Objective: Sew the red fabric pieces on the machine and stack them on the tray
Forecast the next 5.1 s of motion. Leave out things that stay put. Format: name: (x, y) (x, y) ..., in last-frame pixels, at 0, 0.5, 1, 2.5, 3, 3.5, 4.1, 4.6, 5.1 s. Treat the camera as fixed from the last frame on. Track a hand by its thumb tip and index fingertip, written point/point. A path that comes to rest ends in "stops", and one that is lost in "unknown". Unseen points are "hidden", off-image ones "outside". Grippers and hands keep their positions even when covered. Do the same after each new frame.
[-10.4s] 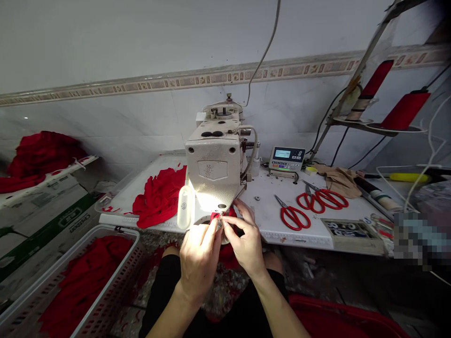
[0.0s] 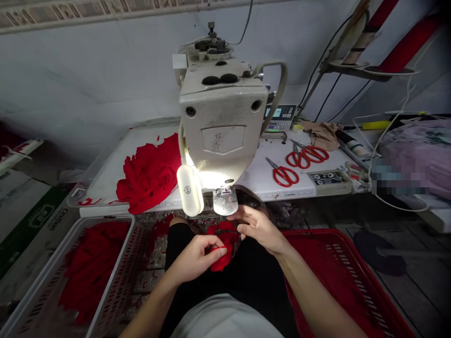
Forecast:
red fabric piece: (223, 244) (221, 266) (214, 251) (220, 229) (225, 217) (224, 215) (215, 221) (194, 251) (204, 242)
red-handled scissors: (283, 174) (283, 174) (283, 174) (283, 174) (283, 174) (283, 174) (277, 172) (266, 217) (237, 253)
left hand: (227, 249)/(225, 257) (228, 265)/(225, 275) (213, 242)/(220, 237) (214, 207)/(210, 216) (216, 190)/(205, 199) (209, 206)/(207, 212) (215, 214)/(211, 218) (200, 232)/(207, 233) (208, 236)/(214, 231)
right hand: (233, 228)/(228, 216) (251, 224)/(244, 222) (228, 241)/(229, 247) (236, 206)/(240, 217) (242, 191)/(245, 201) (248, 201)/(248, 213) (281, 176)/(278, 170) (265, 229)/(260, 206) (231, 264)/(228, 239)

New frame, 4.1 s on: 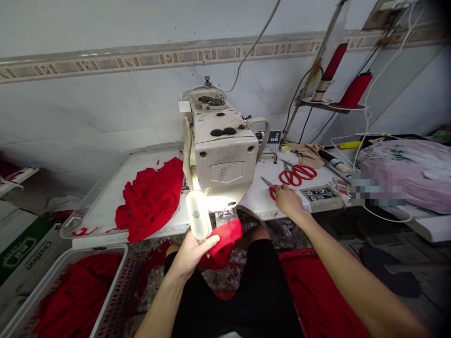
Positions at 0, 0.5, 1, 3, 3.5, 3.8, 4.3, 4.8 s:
red fabric piece: (221, 242) (203, 279) (210, 269) (197, 281) (202, 276) (205, 275) (204, 277) (213, 263)
red-handled scissors: (273, 191) (267, 236) (244, 278) hidden (227, 293) (226, 296) (263, 229) (267, 188)
left hand: (219, 236)/(214, 240) (204, 257)/(211, 257) (213, 261)/(218, 255) (198, 256)/(202, 260) (196, 260)/(198, 263) (200, 264)/(203, 268) (190, 257)/(191, 268) (198, 250)/(199, 261)
right hand: (277, 194)/(273, 188) (268, 249)/(260, 225) (238, 291)/(233, 263) unknown

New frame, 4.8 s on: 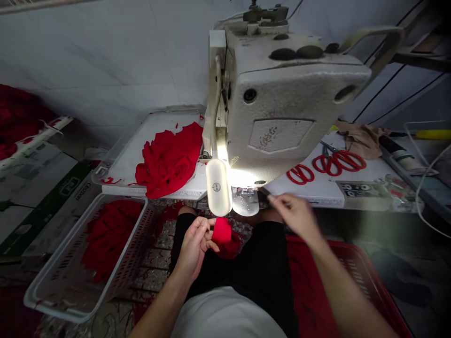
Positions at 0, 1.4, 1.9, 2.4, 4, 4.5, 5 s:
red fabric piece: (223, 236) (239, 234) (246, 218) (247, 212) (162, 160) (165, 154) hidden
left hand: (210, 221)/(210, 230) (231, 215)/(235, 222) unknown
right hand: (273, 197)/(272, 201) (253, 216)/(255, 226) (262, 196)/(266, 207) (267, 203)/(272, 215) unknown

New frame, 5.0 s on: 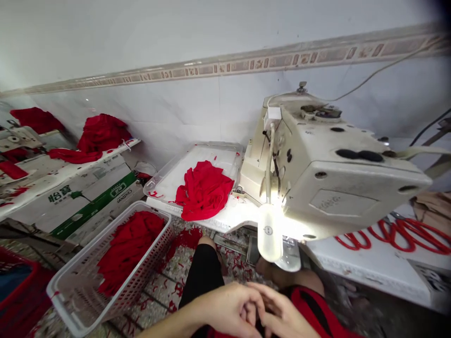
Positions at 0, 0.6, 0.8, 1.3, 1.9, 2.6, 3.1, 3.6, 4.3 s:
red fabric piece: (307, 308) (274, 305) (274, 310) (271, 305) (276, 285) (288, 275) (261, 269) (277, 292) (288, 322)
left hand: outside/(261, 325) (269, 306)/(259, 310) (262, 295)/(252, 298) (267, 284)/(269, 279) (270, 256)/(267, 261) (277, 235)/(265, 241) (246, 250)/(239, 254) (265, 301)/(259, 307) (286, 318)/(278, 325)

